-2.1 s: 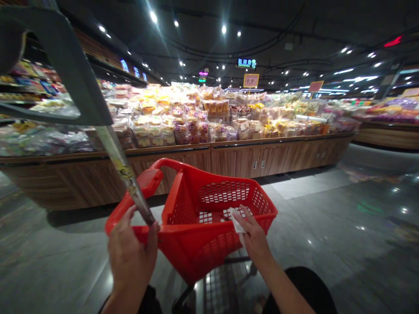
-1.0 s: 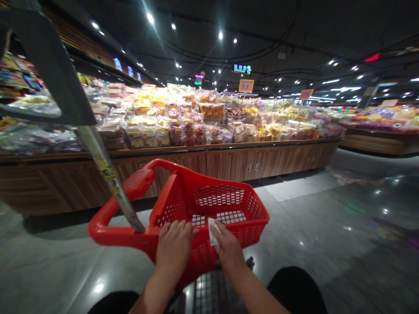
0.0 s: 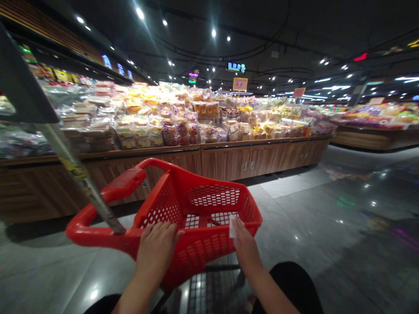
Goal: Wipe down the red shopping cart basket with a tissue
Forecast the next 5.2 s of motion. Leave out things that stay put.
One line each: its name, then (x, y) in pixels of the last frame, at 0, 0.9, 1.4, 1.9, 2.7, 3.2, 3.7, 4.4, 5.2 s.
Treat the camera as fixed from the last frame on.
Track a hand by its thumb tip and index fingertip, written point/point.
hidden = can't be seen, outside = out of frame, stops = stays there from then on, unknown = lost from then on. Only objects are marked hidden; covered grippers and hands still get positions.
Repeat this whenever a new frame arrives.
red shopping cart: (187, 220) (180, 222) (171, 220) (166, 219) (164, 219) (160, 222) (162, 222) (172, 218) (173, 216)
white tissue: (233, 227) (247, 231) (238, 236) (238, 233) (231, 242) (228, 247) (226, 247) (232, 231) (225, 241)
left hand: (179, 230)/(176, 233) (165, 231)/(162, 231) (156, 229)/(158, 226) (219, 237)/(217, 238) (213, 246)/(212, 247) (211, 254)/(207, 254) (206, 259)/(204, 257) (203, 269)/(195, 261) (215, 257)/(212, 265)
right hand: (239, 238)/(231, 218) (254, 243)/(244, 223) (249, 249)/(237, 229) (251, 246)/(237, 227) (239, 251)/(229, 232) (236, 258)/(227, 239) (236, 258)/(225, 238) (241, 247)/(230, 228) (237, 251)/(224, 238)

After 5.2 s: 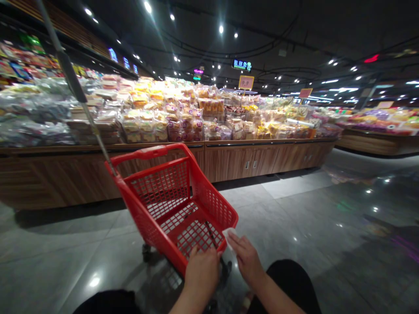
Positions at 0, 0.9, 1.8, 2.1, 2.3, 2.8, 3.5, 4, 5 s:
red shopping cart: (178, 209) (177, 213) (181, 215) (180, 215) (180, 214) (181, 214) (179, 215) (177, 218) (178, 214)
white tissue: (228, 236) (227, 242) (235, 230) (227, 237) (223, 223) (220, 217) (220, 253) (217, 251) (206, 222)
left hand: (219, 251)/(215, 259) (208, 266)/(204, 274) (209, 268)/(206, 258) (216, 258)/(217, 258) (214, 257)/(215, 259) (208, 263)/(210, 263) (203, 268)/(205, 272) (200, 270)/(199, 275) (185, 280)/(180, 288)
right hand: (240, 247)/(228, 233) (238, 251)/(226, 241) (242, 234)/(234, 230) (236, 238)/(224, 234) (233, 229)/(221, 226) (226, 222)/(218, 219) (230, 257)/(216, 253) (224, 255)/(213, 251) (213, 221)/(202, 220)

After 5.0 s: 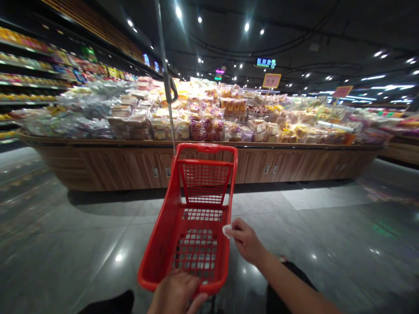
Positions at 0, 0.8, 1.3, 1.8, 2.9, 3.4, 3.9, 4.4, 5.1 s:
red shopping cart: (198, 216) (195, 218) (193, 220) (191, 222) (191, 221) (191, 218) (193, 217) (191, 220) (183, 224)
white tissue: (227, 230) (228, 209) (225, 203) (225, 214) (202, 251) (195, 246) (227, 208) (232, 206) (227, 208)
left hand: (204, 291)/(197, 298) (222, 257)/(220, 248) (215, 266)/(214, 258) (204, 279)/(206, 271) (194, 280)/(195, 276) (189, 259)/(192, 250) (186, 251)/(183, 253) (177, 252)/(177, 252) (157, 254)/(154, 259)
right hand: (233, 230)/(222, 227) (232, 212)/(223, 208) (229, 208)/(222, 208) (227, 218)/(219, 216) (208, 256)/(197, 256) (203, 255)/(190, 254) (231, 213)/(223, 208) (236, 212)/(228, 206) (235, 216)/(225, 204)

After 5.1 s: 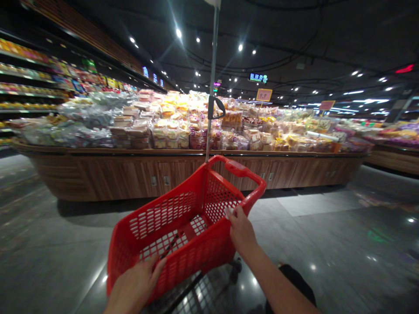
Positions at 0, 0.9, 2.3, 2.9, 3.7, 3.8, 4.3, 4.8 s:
red shopping cart: (187, 229) (180, 230) (173, 233) (171, 233) (164, 231) stops
white tissue: (228, 212) (239, 207) (239, 219) (253, 207) (243, 210) (242, 210) (245, 213) (241, 229)
left hand: (163, 258)/(158, 265) (199, 230)/(195, 235) (183, 238)/(180, 244) (177, 239)/(173, 245) (224, 229)/(221, 220) stops
right hand: (236, 219)/(226, 208) (246, 210)/(238, 203) (245, 230)/(238, 216) (260, 212)/(251, 204) unknown

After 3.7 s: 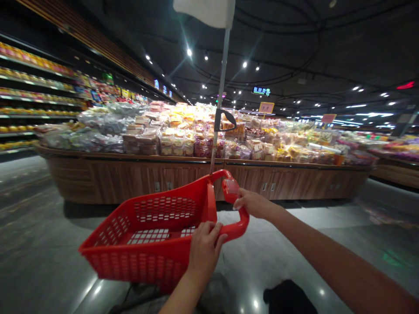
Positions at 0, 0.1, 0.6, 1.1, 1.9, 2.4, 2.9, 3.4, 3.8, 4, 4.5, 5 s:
red shopping cart: (169, 232) (169, 232) (168, 231) (170, 232) (174, 230) (181, 230) (186, 231) (187, 232) (191, 233) (191, 232) (190, 226) (190, 227)
white tissue: (243, 216) (242, 217) (244, 219) (240, 235) (242, 217) (237, 213) (238, 217) (240, 221) (233, 223) (234, 221) (243, 206) (234, 201)
left hand: (224, 235)/(222, 226) (224, 235)/(222, 226) (225, 234)/(223, 225) (225, 234)/(223, 226) (220, 242)/(219, 233) (213, 254)/(215, 244) (208, 257)/(212, 246) (196, 264)/(203, 250) (230, 274)/(229, 240) (233, 262)/(234, 242) (226, 266)/(226, 245) (225, 264)/(226, 244)

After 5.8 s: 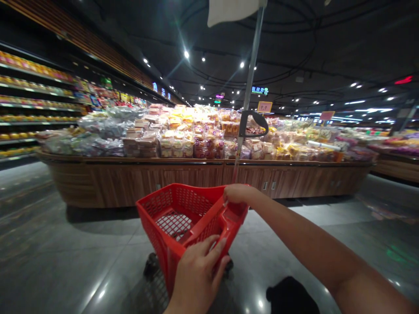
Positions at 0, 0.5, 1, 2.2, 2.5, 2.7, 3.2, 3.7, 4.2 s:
red shopping cart: (191, 229) (192, 225) (195, 222) (203, 219) (202, 219) (202, 220) (198, 221) stops
white tissue: (233, 196) (232, 193) (229, 221) (227, 223) (239, 215) (227, 221) (234, 210) (235, 209) (236, 208)
left hand: (226, 256)/(226, 241) (222, 256)/(222, 240) (213, 256)/(216, 240) (204, 240)/(199, 225) (206, 235)/(199, 231) (204, 237)/(197, 232) (196, 239)/(184, 230) (194, 236)/(184, 232) (192, 235)/(182, 228)
right hand: (229, 201)/(226, 208) (235, 195)/(233, 201) (239, 227)/(228, 215) (229, 237)/(228, 218) (238, 228)/(238, 212) (233, 230)/(229, 215) (238, 212)/(230, 208) (235, 205)/(232, 212) (238, 207)/(236, 214)

